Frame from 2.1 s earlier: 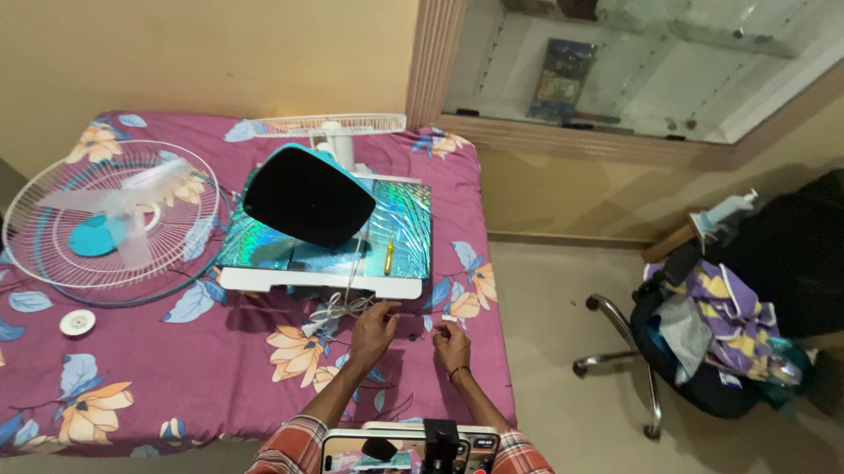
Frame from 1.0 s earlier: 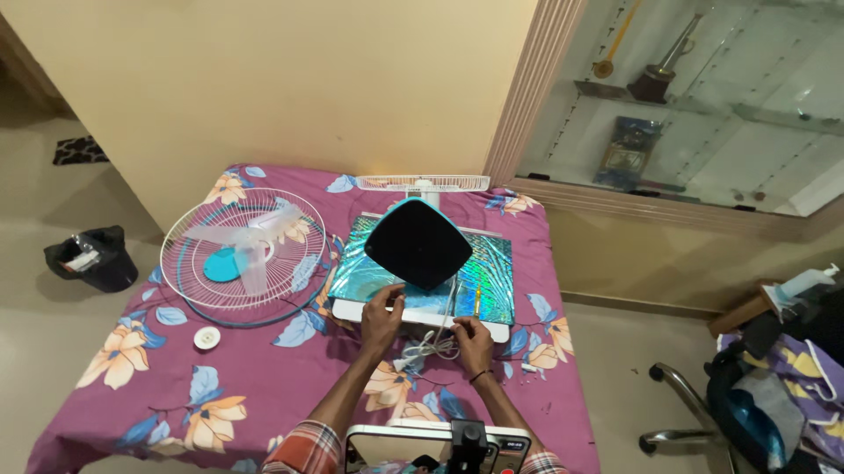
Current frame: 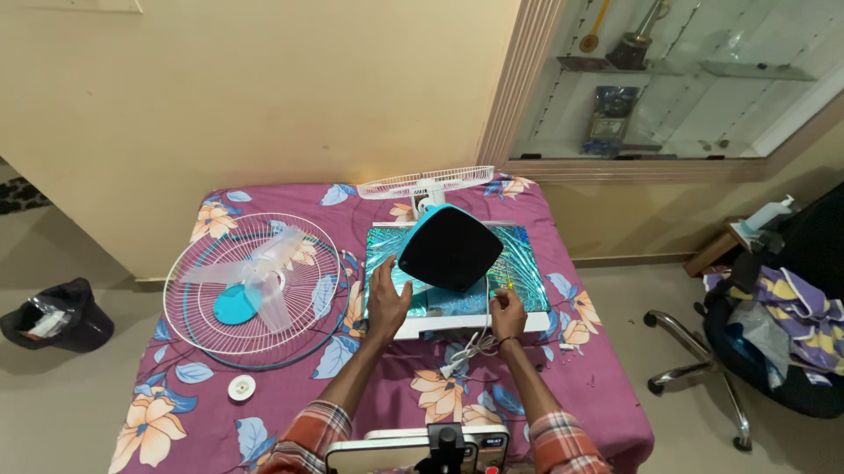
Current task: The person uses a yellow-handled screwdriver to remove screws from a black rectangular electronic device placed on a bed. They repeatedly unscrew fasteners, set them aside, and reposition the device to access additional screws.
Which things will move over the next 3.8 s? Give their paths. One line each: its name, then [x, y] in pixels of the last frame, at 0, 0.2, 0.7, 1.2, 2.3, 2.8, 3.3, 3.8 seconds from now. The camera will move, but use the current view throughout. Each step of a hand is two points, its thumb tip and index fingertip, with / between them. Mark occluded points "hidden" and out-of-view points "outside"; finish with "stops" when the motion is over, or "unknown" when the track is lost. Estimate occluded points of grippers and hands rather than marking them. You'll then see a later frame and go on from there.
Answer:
yellow-handled screwdriver: [510, 286] [508, 288] [512, 299] [511, 293] [505, 278] [434, 288] [422, 290] [428, 292]
left hand: [410, 283]/[393, 255] [416, 275]/[394, 247] [447, 262]/[429, 236] [436, 265]/[416, 242] [397, 275]/[377, 253] [415, 263]/[408, 236] [412, 260]/[410, 241] [414, 260]/[407, 245]
right hand: [492, 296]/[496, 289] [499, 293]/[503, 285] [503, 300]/[512, 289] [509, 302]/[516, 295] [503, 281]/[506, 278] [440, 291]/[433, 290] [424, 294]/[425, 289] [433, 294]/[425, 293]

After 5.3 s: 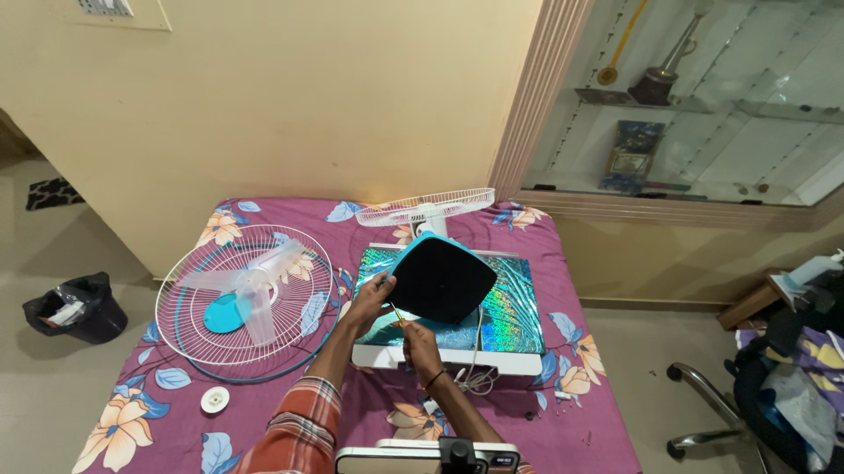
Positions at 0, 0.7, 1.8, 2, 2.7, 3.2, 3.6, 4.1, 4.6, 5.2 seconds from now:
left hand: [394, 277]/[396, 272] [393, 275]/[396, 271] [394, 276]/[395, 272] [394, 276]/[397, 271] [388, 296]/[390, 279] stops
right hand: [407, 323]/[393, 326] [407, 322]/[393, 324] [404, 316]/[404, 316] [409, 317]/[408, 318] [408, 323]/[402, 323] [410, 320]/[397, 322] [411, 321]/[396, 323] [406, 315]/[399, 322] [402, 315]/[402, 315] [414, 329]/[411, 303]

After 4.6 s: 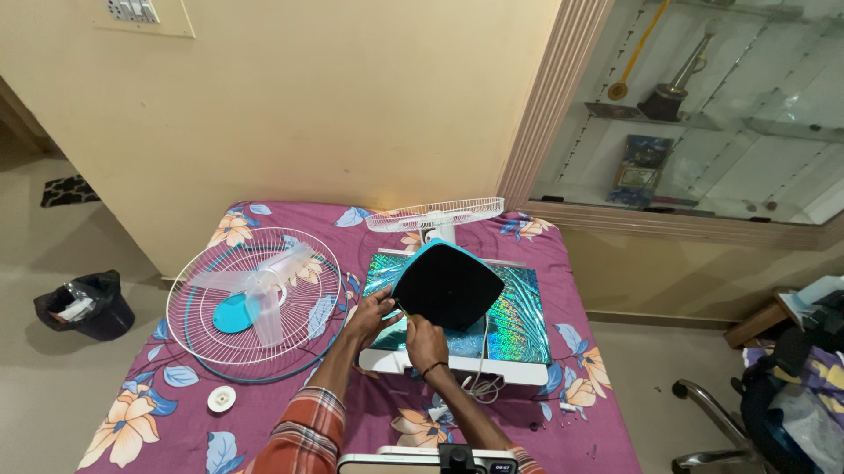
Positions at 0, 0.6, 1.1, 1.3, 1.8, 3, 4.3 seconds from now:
left hand: [393, 301]/[396, 287] [398, 298]/[404, 284] [400, 299]/[406, 284] [400, 299]/[406, 285] [398, 298]/[404, 284] [402, 286]/[408, 272] [401, 288]/[406, 273]
right hand: [409, 320]/[409, 320] [421, 334]/[419, 309] [421, 323]/[409, 327] [418, 318]/[408, 322] [414, 316]/[411, 317] [425, 324]/[408, 325] [418, 320]/[401, 319]

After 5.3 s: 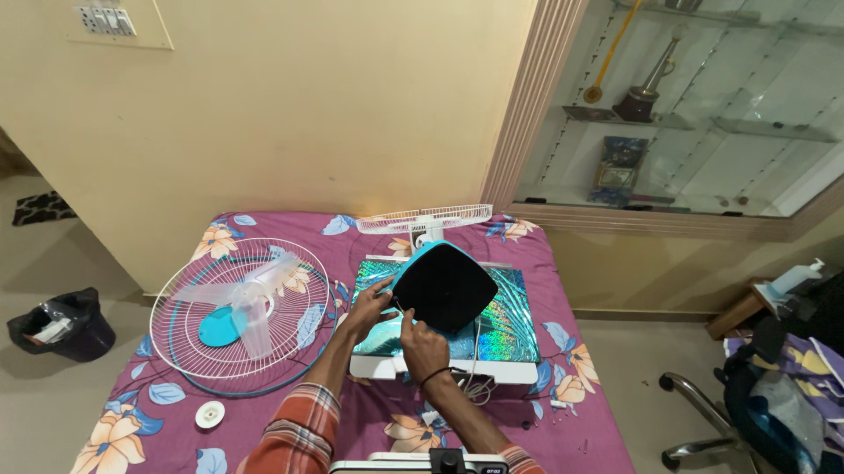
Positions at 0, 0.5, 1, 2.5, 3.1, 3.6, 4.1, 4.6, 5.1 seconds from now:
right hand: [415, 333]/[413, 311] [414, 327]/[403, 330] [414, 322]/[401, 322] [415, 324]/[406, 329] [417, 325]/[402, 326] [415, 322]/[405, 327] [418, 334]/[411, 308] [419, 325]/[409, 330] [416, 319]/[402, 327]

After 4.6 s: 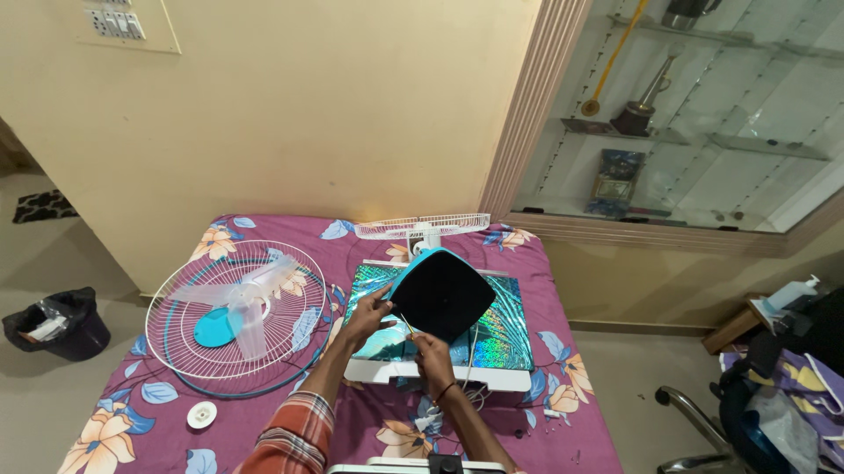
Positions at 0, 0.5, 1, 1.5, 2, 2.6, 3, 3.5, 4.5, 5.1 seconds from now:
left hand: [392, 304]/[391, 283] [392, 303]/[393, 284] [387, 298]/[393, 286] [379, 285]/[391, 287] [396, 308]/[398, 278] [392, 309]/[394, 278] [392, 308]/[394, 278] [392, 308]/[395, 279] [389, 301]/[398, 277] [385, 305]/[399, 281]

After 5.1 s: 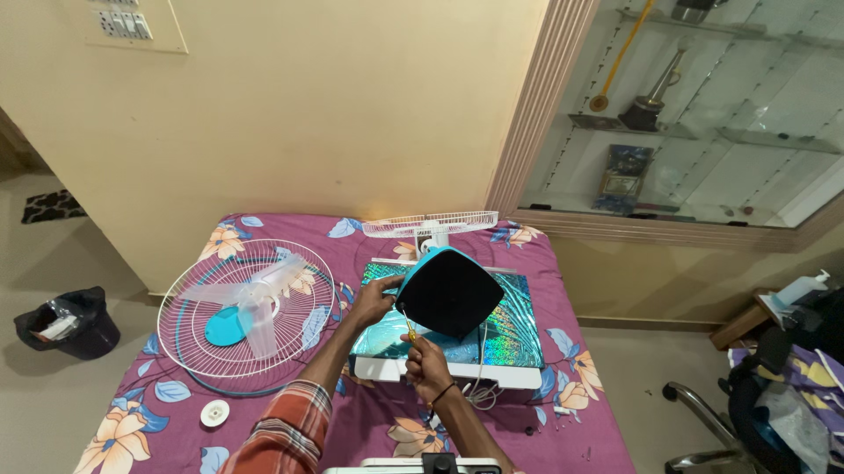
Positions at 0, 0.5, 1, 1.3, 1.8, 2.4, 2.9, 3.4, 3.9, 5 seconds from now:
right hand: [417, 335]/[403, 339] [420, 333]/[407, 338] [423, 334]/[410, 339] [421, 332]/[408, 337] [421, 332]/[409, 338] [420, 326]/[411, 331] [422, 342]/[418, 318] [421, 334]/[413, 337] [422, 333]/[414, 336] [419, 325]/[416, 325]

